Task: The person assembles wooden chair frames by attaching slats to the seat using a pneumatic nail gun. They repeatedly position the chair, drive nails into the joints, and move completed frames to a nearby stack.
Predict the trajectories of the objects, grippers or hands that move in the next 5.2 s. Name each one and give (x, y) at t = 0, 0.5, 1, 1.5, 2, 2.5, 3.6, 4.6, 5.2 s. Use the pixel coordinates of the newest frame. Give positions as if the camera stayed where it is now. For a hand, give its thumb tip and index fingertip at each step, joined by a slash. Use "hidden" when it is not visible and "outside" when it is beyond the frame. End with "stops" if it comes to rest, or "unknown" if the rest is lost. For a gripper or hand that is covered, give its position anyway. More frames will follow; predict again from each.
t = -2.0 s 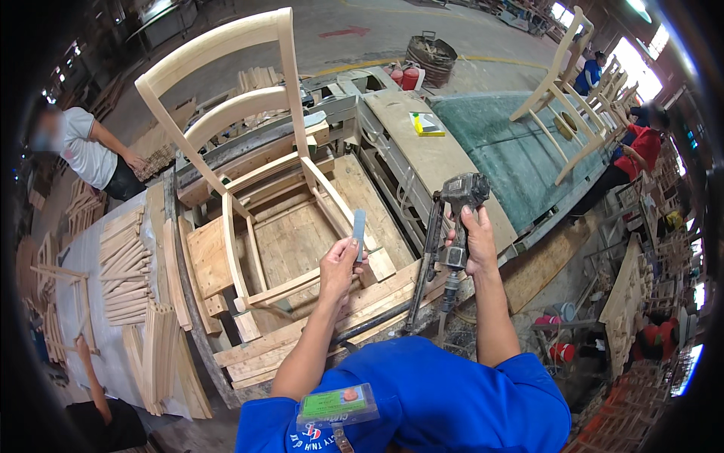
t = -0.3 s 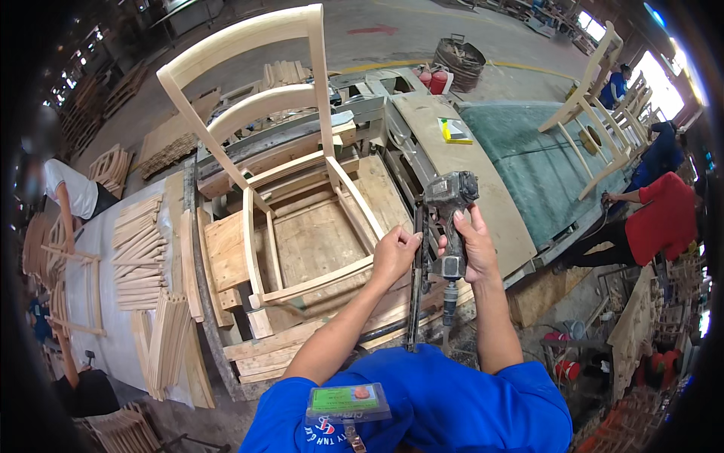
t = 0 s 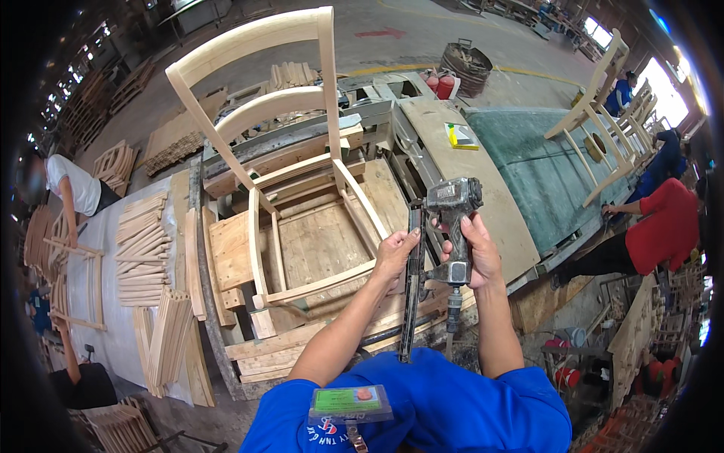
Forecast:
black pneumatic nail gun: (445, 236) (427, 278) (421, 271) (429, 248) (385, 233) (377, 238) (334, 180) (288, 184) (285, 184)
left hand: (418, 229)/(418, 241) (392, 261)/(401, 266) (386, 250)/(394, 262) (395, 242)/(418, 248) (398, 247)/(412, 236) (390, 246)/(408, 234) (307, 197)/(317, 198) (278, 208)/(287, 198) (277, 209)/(283, 197)
right hand: (466, 219)/(460, 206) (449, 267)/(439, 257) (400, 347)/(398, 306) (438, 230)/(426, 242) (358, 225)/(369, 237) (352, 236)/(362, 244) (329, 209)/(326, 194) (296, 205)/(285, 203) (290, 204)/(280, 202)

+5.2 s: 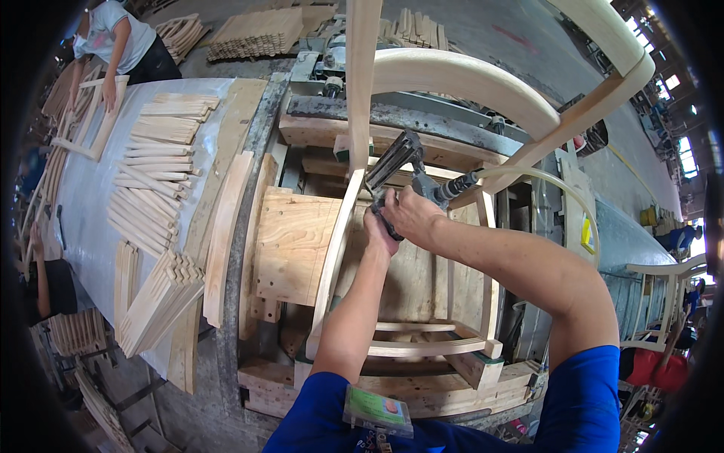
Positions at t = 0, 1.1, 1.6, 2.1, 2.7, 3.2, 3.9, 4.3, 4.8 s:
black pneumatic nail gun: (408, 181) (422, 304) (376, 329) (386, 327) (387, 241) (374, 236) (424, 239) (427, 241) (368, 289)
left hand: (376, 201)/(391, 190) (404, 319)/(416, 317) (360, 342)/(367, 341) (371, 337)/(376, 339) (355, 209)/(340, 189) stops
right hand: (410, 221)/(395, 206) (436, 270)/(419, 279) (384, 295)/(367, 304) (398, 296)/(383, 307) (383, 233)/(380, 244) (369, 230)/(365, 236) (431, 225)/(415, 236) (432, 228)/(418, 237) (366, 276)/(374, 268)

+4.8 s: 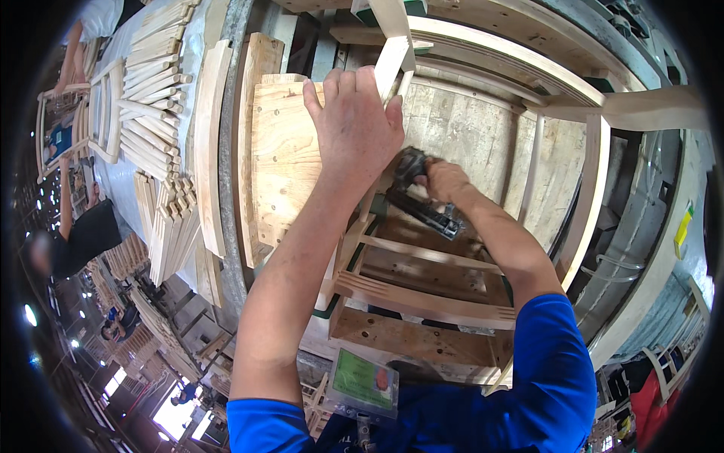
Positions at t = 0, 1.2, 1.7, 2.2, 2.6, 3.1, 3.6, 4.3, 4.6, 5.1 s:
black pneumatic nail gun: (419, 195) (496, 200) (502, 203) (494, 225) (647, 319) (602, 335) stops
wooden chair frame: (486, 125) (486, 125) (486, 125) (486, 125) (486, 125) (486, 125) (486, 125) (567, 58) hidden hidden
left hand: (393, 99)/(368, 76) (399, 95)/(379, 67) (399, 95)/(379, 69) (371, 96)/(348, 61) (364, 107)/(330, 49) (347, 165)/(320, 108) (322, 163)/(302, 126) (360, 192)/(340, 156) outside unknown
right hand: (418, 178)/(431, 167) (477, 211)/(477, 208) (495, 223)/(484, 210) (533, 261)/(538, 236) (644, 367)/(656, 366) (595, 377)/(600, 369) (554, 284)/(574, 261) (607, 310)/(613, 302) (595, 433)/(614, 415) unknown

